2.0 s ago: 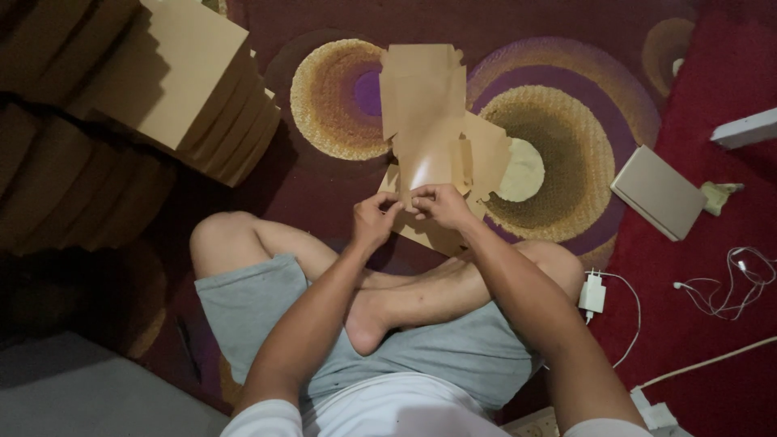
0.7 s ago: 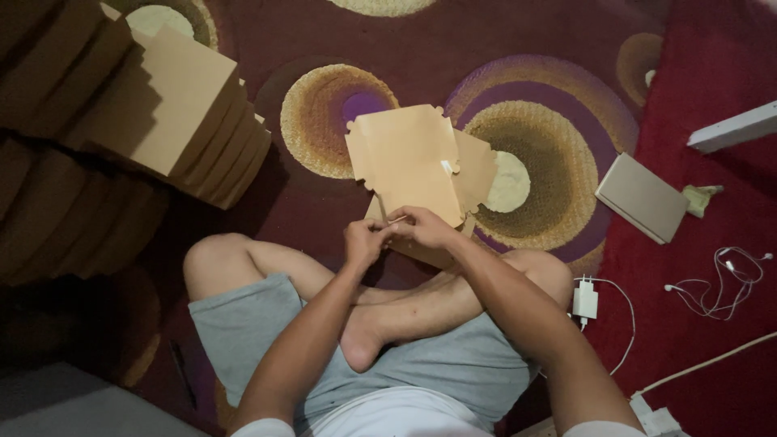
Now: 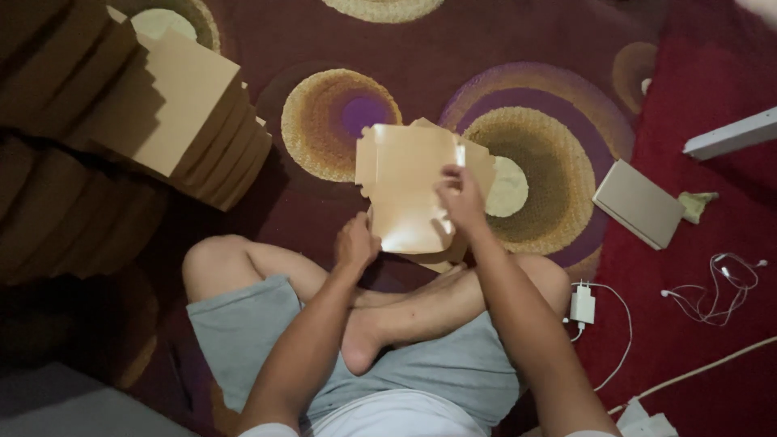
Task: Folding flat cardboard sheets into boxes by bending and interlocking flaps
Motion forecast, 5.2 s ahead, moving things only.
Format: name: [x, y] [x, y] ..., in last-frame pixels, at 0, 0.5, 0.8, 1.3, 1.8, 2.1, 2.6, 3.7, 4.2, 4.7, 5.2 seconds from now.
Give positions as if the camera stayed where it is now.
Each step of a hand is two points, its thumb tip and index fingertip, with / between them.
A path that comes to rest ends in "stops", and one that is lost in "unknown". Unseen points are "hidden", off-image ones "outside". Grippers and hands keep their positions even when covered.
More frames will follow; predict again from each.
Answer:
brown cardboard box blank: [410, 188] [403, 195] [401, 203] [397, 202] [384, 188] [380, 188] [375, 190] [387, 188] [407, 192] [406, 192] [414, 191]
left hand: [374, 238]/[367, 228] [342, 223]/[346, 220] [346, 221]/[342, 215] [420, 275]/[414, 254] [372, 247]/[369, 237] [356, 236]/[360, 233] [390, 243]/[391, 241] [379, 209]/[364, 196] [386, 212]/[386, 209] [390, 217]/[391, 216] [396, 223]/[395, 221]
right hand: [433, 190]/[443, 170] [441, 208]/[454, 188] [450, 221]/[447, 206] [435, 230]/[429, 209] [418, 239]/[409, 209] [414, 232]/[412, 218] [405, 246]/[403, 220] [395, 226]/[398, 215] stops

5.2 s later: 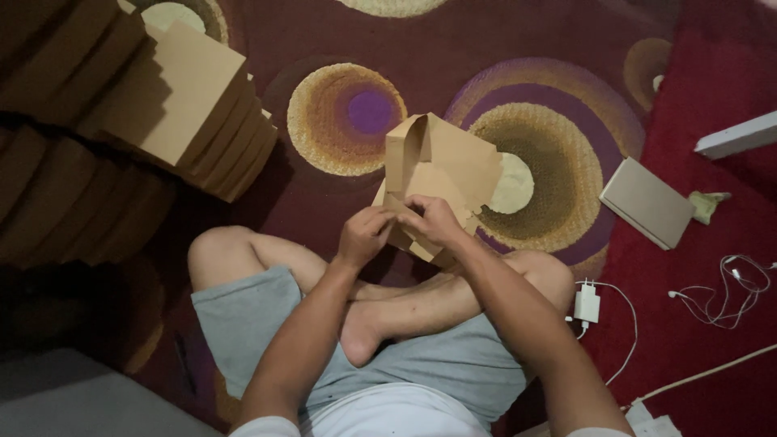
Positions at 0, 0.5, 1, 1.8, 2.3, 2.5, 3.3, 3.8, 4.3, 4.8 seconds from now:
brown cardboard box blank: [415, 186] [403, 187] [395, 194] [400, 161] [387, 172] [395, 175] [377, 192] [364, 193] [363, 191] [359, 197]
left hand: [396, 217]/[395, 215] [379, 205]/[374, 197] [355, 188]/[357, 200] [408, 221]/[395, 197] [418, 229]/[416, 208] [409, 231]/[415, 225] [396, 213]/[396, 214] [389, 205]/[390, 206] [377, 201]/[383, 202] [377, 201]/[380, 202]
right hand: [397, 218]/[401, 208] [403, 209]/[399, 197] [447, 181]/[448, 172] [439, 181]/[442, 161] [418, 202]/[406, 186] [412, 202]/[417, 185] [398, 207]/[402, 195] [393, 211]/[384, 197] [394, 208]/[386, 201] [392, 214]/[384, 210]

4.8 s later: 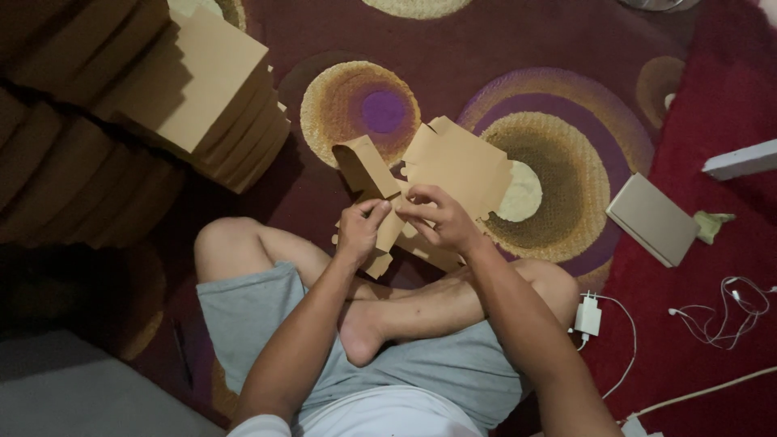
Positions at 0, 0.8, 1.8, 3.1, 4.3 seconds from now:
brown cardboard box blank: [371, 197] [371, 198] [350, 190] [351, 185] [358, 191]
left hand: [389, 201]/[391, 203] [395, 209]/[395, 206] [385, 203]/[374, 193] [409, 204]/[389, 230] [408, 203]/[388, 221]
right hand: [405, 216]/[397, 211] [404, 215]/[397, 208] [407, 220]/[410, 212] [412, 217]/[423, 205] [411, 212]/[424, 208]

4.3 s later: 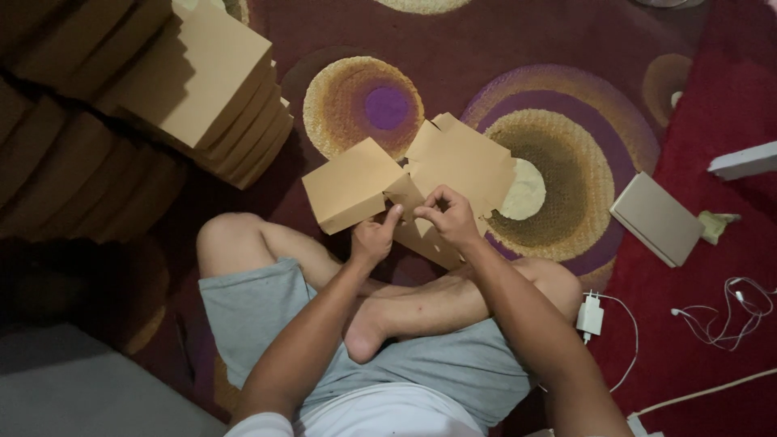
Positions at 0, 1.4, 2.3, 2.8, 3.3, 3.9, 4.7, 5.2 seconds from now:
brown cardboard box blank: [361, 188] [370, 189] [420, 149] [414, 153] [411, 160] [451, 182] [450, 184] [431, 169]
left hand: [411, 201]/[390, 218] [428, 204]/[414, 216] [370, 186]/[357, 169] [382, 192]/[366, 173] [390, 207]/[383, 188] [420, 235]/[423, 204] [425, 225]/[424, 210] [423, 223]/[415, 206]
right hand: [414, 209]/[426, 205] [409, 232]/[422, 167] [468, 164]/[455, 164] [459, 169]/[445, 172] [445, 190]/[449, 177] [419, 199]/[417, 203] [430, 193]/[429, 197] [433, 195]/[434, 185]

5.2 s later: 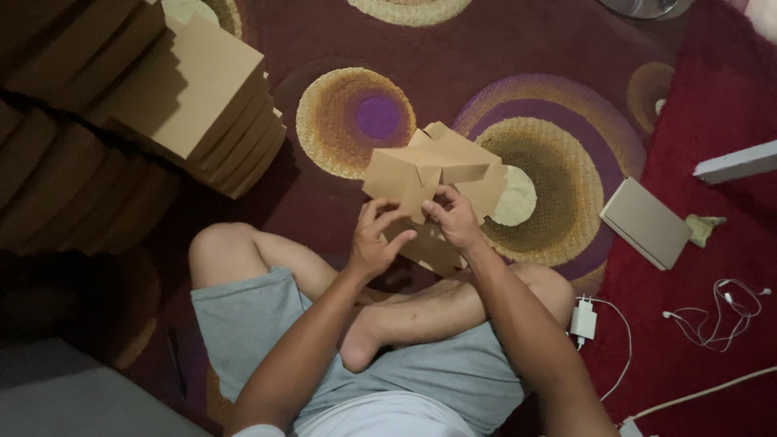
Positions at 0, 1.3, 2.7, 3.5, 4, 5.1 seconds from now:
brown cardboard box blank: [422, 177] [426, 188] [432, 180] [423, 176] [380, 174] [381, 173]
left hand: [416, 231]/[408, 214] [397, 218]/[390, 218] [399, 220]/[393, 212] [393, 215]/[380, 196] [397, 217]/[357, 178] [363, 224]/[353, 209]
right hand: [425, 203]/[426, 193] [404, 216]/[411, 208] [404, 218]/[411, 211] [403, 217]/[407, 203] [400, 232]/[398, 231] [415, 228]/[425, 165]

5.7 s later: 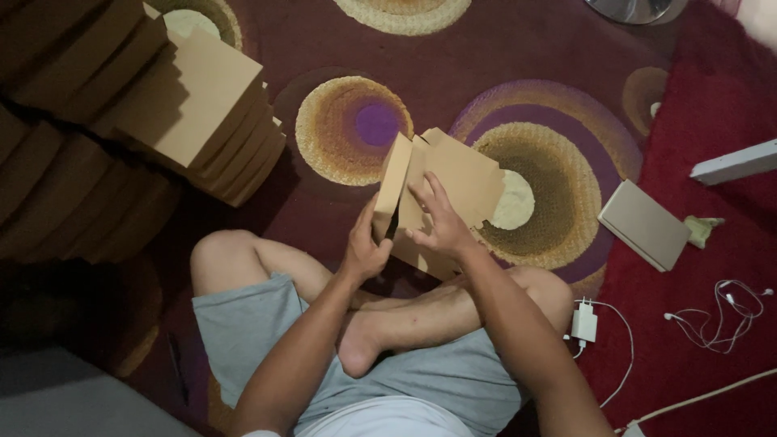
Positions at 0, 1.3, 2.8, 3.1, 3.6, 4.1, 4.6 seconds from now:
brown cardboard box blank: [401, 188] [402, 199] [388, 201] [408, 201] [416, 208] [414, 209] [409, 207]
left hand: [384, 240]/[376, 195] [411, 245]/[393, 203] [389, 235]/[366, 212] [388, 239]/[380, 202] [406, 241]/[384, 196] [403, 236]/[383, 194] [401, 233]/[378, 197]
right hand: [407, 237]/[410, 185] [411, 232]/[406, 189] [403, 226]/[404, 194] [440, 187]/[460, 172] [435, 196]/[463, 154] [433, 199]/[445, 170] [435, 193]/[445, 167]

